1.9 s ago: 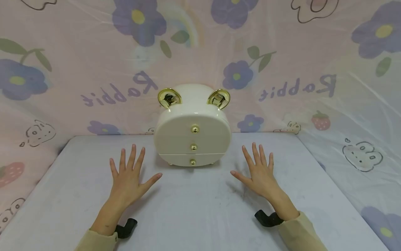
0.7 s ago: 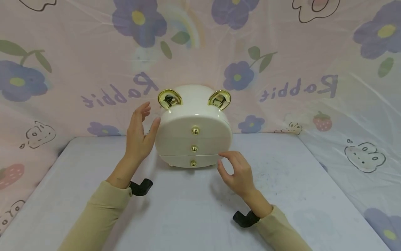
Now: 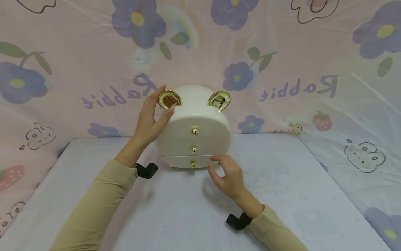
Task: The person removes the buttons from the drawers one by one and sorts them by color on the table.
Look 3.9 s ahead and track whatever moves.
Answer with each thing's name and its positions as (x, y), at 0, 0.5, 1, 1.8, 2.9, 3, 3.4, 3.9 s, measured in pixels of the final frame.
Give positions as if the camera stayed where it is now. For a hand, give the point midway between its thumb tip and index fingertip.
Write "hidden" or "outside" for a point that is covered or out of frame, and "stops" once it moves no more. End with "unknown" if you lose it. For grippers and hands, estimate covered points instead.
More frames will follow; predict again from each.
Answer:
cream arched drawer with gold knob: (194, 129) (194, 129) (194, 129) (192, 129) (194, 141) (195, 144) (194, 151) (196, 156)
right hand: (212, 162) (210, 156) (209, 141) (197, 133) (198, 148) (199, 151) (199, 163) (203, 170)

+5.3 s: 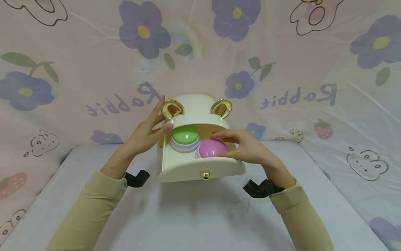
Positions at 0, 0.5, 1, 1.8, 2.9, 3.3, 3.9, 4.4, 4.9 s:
pink button with white base: (212, 149) (213, 149) (216, 144) (240, 141) (250, 141) (250, 144) (247, 148) stops
right hand: (216, 148) (218, 150) (221, 143) (247, 137) (253, 138) (252, 141) (248, 145) (248, 147) (252, 142)

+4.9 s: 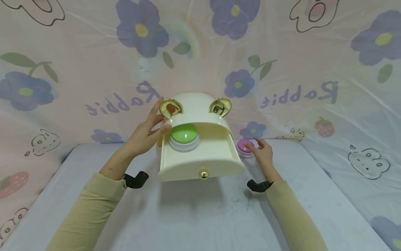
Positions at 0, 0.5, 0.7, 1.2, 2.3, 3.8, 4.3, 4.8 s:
green button with white base: (184, 136) (184, 136) (184, 136) (184, 136) (184, 136) (184, 137) (185, 142) (187, 146)
right hand: (252, 141) (255, 131) (253, 127) (247, 120) (216, 125) (187, 136) (189, 138) (189, 146)

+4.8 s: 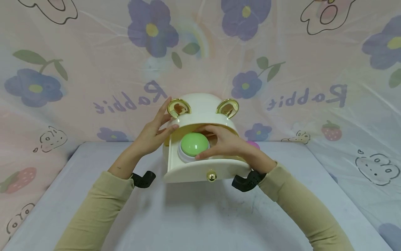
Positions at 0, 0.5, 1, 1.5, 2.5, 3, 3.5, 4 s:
green button with white base: (194, 146) (203, 145) (220, 141) (236, 141) (267, 146) (265, 153) (261, 162) (259, 167)
right hand: (196, 147) (205, 144) (220, 139) (237, 138) (270, 143) (267, 151) (263, 160) (260, 165)

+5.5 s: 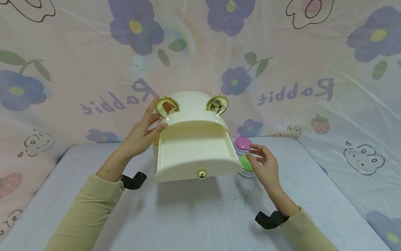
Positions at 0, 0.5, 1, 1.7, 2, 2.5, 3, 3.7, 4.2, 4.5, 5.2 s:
cream arched drawer with gold knob: (198, 165) (198, 165) (198, 165) (198, 165) (198, 165) (198, 165) (197, 163) (193, 146) (192, 137) stops
right hand: (251, 149) (250, 147) (249, 150) (230, 170) (219, 177) (205, 180) (201, 176) (195, 154) (194, 142) (194, 140) (198, 145)

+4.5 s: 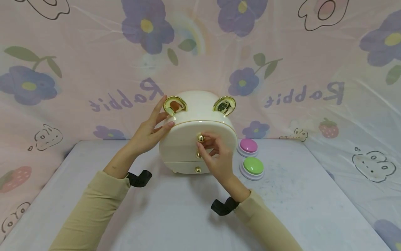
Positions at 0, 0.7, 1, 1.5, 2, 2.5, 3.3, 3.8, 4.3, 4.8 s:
cream rectangular drawer with gold knob: (196, 155) (196, 155) (196, 155) (197, 155) (198, 157) (200, 164) (202, 175) (203, 182) stops
right hand: (201, 140) (205, 146) (202, 154) (199, 157) (199, 159) (202, 170) (205, 187) (206, 197) (212, 193) (219, 166)

